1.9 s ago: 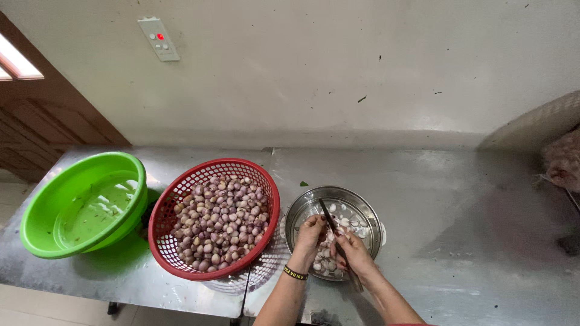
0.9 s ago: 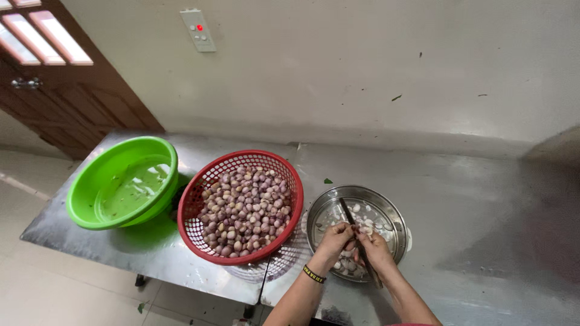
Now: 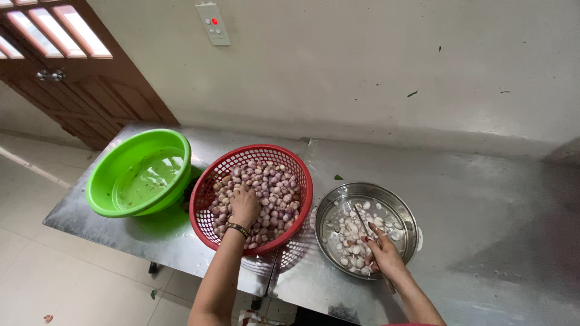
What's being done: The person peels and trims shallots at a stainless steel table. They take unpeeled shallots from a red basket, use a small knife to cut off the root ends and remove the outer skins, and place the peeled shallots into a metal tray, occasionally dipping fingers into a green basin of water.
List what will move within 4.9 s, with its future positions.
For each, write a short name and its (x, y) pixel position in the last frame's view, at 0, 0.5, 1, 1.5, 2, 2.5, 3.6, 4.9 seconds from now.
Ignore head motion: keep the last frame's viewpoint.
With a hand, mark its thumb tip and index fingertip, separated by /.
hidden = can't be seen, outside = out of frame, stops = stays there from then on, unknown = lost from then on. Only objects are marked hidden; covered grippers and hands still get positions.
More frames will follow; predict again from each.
small knife: (372, 243) (363, 237) (364, 244) (360, 239) (363, 237) (362, 232) (362, 239) (363, 241)
shallot: hidden (343, 217) (353, 228) (351, 228) (357, 222) (357, 221) (354, 218) (349, 218)
left hand: (256, 194)/(253, 192) (341, 220)/(347, 215) (353, 226)/(359, 224) (350, 225)/(356, 224) (356, 220)/(360, 221) (356, 217)/(359, 219) (354, 216)/(356, 217) (350, 214)/(353, 216)
right hand: (370, 240)/(372, 223) (360, 243)/(355, 230) (364, 253)/(364, 230) (361, 251)/(361, 227) (365, 247)/(364, 225) (365, 240)/(364, 225) (364, 234)/(357, 246) (365, 235)/(357, 250)

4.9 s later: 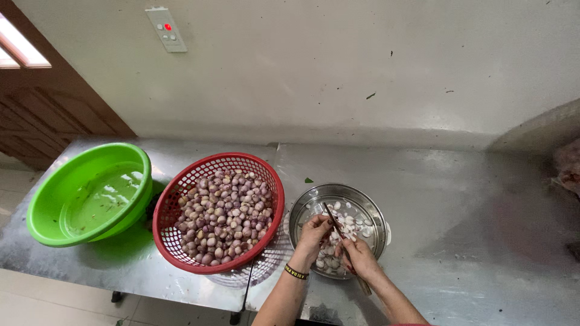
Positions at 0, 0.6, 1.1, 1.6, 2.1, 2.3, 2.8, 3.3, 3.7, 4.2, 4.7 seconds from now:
left hand: (330, 219)/(333, 220) (332, 216)/(334, 222) (331, 219)/(333, 225) (331, 214)/(333, 223) (332, 222)/(332, 229) (331, 222)/(333, 230) (331, 229)/(334, 223) (234, 214)/(232, 211) (250, 210)/(246, 208) (332, 225)/(336, 221) (334, 231)/(337, 228)
right hand: (346, 237)/(339, 253) (341, 229)/(336, 246) (339, 234)/(334, 249) (345, 230)/(338, 249) (342, 233)/(336, 251) (339, 233)/(334, 251) (344, 229)/(339, 239) (355, 233)/(343, 247) (349, 235)/(340, 249) (345, 245)/(338, 254) (346, 246)/(341, 256)

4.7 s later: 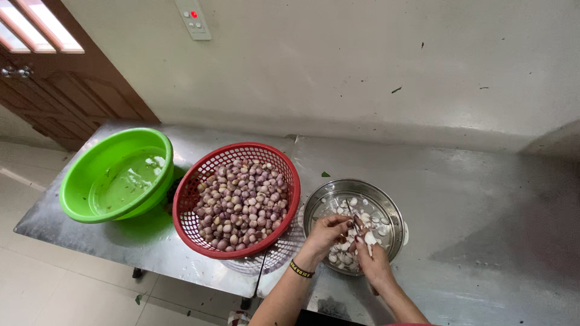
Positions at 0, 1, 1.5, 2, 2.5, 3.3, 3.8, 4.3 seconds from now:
left hand: (348, 224)/(351, 221) (349, 221)/(352, 220) (349, 217)/(349, 216) (349, 214)/(348, 215) (350, 214)/(353, 215) (350, 220)/(352, 214) (258, 197)/(254, 194) (337, 210)/(342, 207)
right hand: (359, 240)/(353, 250) (360, 238)/(354, 233) (359, 234)/(351, 248) (360, 232)/(351, 248) (360, 227)/(352, 242) (363, 226)/(354, 241) (367, 230)/(358, 240) (356, 237)/(351, 243)

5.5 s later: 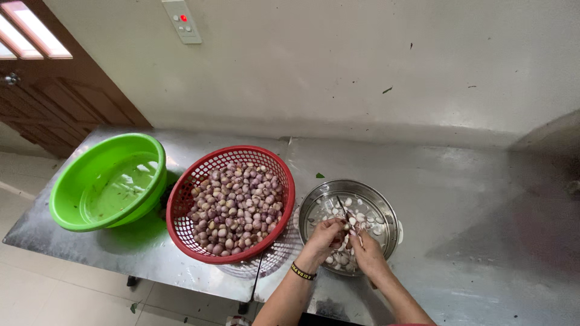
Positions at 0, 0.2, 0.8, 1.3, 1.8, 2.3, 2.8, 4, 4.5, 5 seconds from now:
right hand: (353, 236)/(353, 235) (353, 246)/(352, 249) (353, 239)/(353, 234) (353, 241)/(351, 245) (354, 242)/(352, 254) (353, 236)/(351, 244) (349, 233)/(347, 245) (355, 235)/(349, 250) (352, 230)/(345, 247) (362, 231)/(353, 252)

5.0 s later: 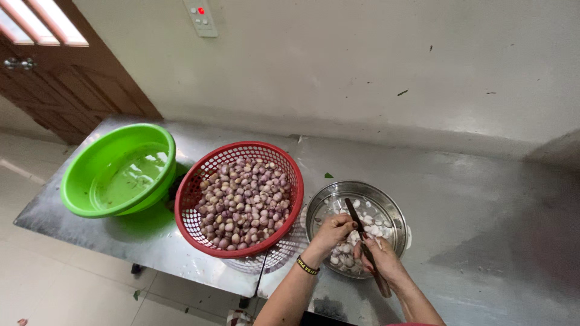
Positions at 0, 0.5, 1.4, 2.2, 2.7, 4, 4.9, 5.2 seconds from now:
small knife: (365, 243) (368, 238) (376, 243) (377, 242) (375, 233) (366, 227) (365, 227) (368, 224)
left hand: (356, 223)/(358, 228) (351, 224)/(353, 212) (278, 217)/(274, 209) (362, 222)/(366, 219) (366, 223)/(372, 221) (359, 216)/(363, 216) (357, 217)/(363, 217) (362, 218)/(367, 218)
right hand: (369, 234)/(359, 255) (368, 228)/(359, 240) (371, 241)/(371, 220) (376, 249)/(375, 226) (376, 244)/(376, 223) (369, 240)/(367, 221) (368, 237)/(366, 218) (372, 231)/(370, 216)

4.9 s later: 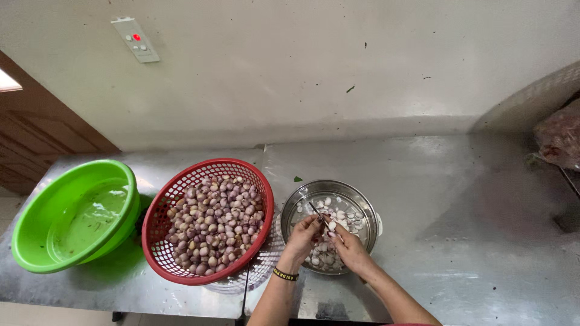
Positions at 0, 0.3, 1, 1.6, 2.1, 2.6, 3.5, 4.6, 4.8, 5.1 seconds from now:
small knife: (328, 228) (332, 224) (332, 227) (332, 225) (335, 227) (338, 232) (337, 232) (341, 235) (345, 238) (349, 243)
left hand: (319, 219)/(325, 218) (325, 219)/(330, 218) (322, 215)/(326, 215) (325, 217)/(328, 218) (327, 216)/(329, 220) (322, 211)/(325, 216) (322, 210)/(323, 219) (260, 215)/(256, 214) (225, 229)/(223, 228) (255, 228)/(249, 223)
right hand: (333, 237)/(328, 219) (336, 230)/(333, 215) (334, 227)/(329, 211) (334, 229)/(329, 213) (334, 226)/(329, 213) (339, 228)/(332, 216) (339, 223)/(332, 236) (339, 224)/(333, 227) (343, 227)/(338, 230) (348, 236)/(343, 225)

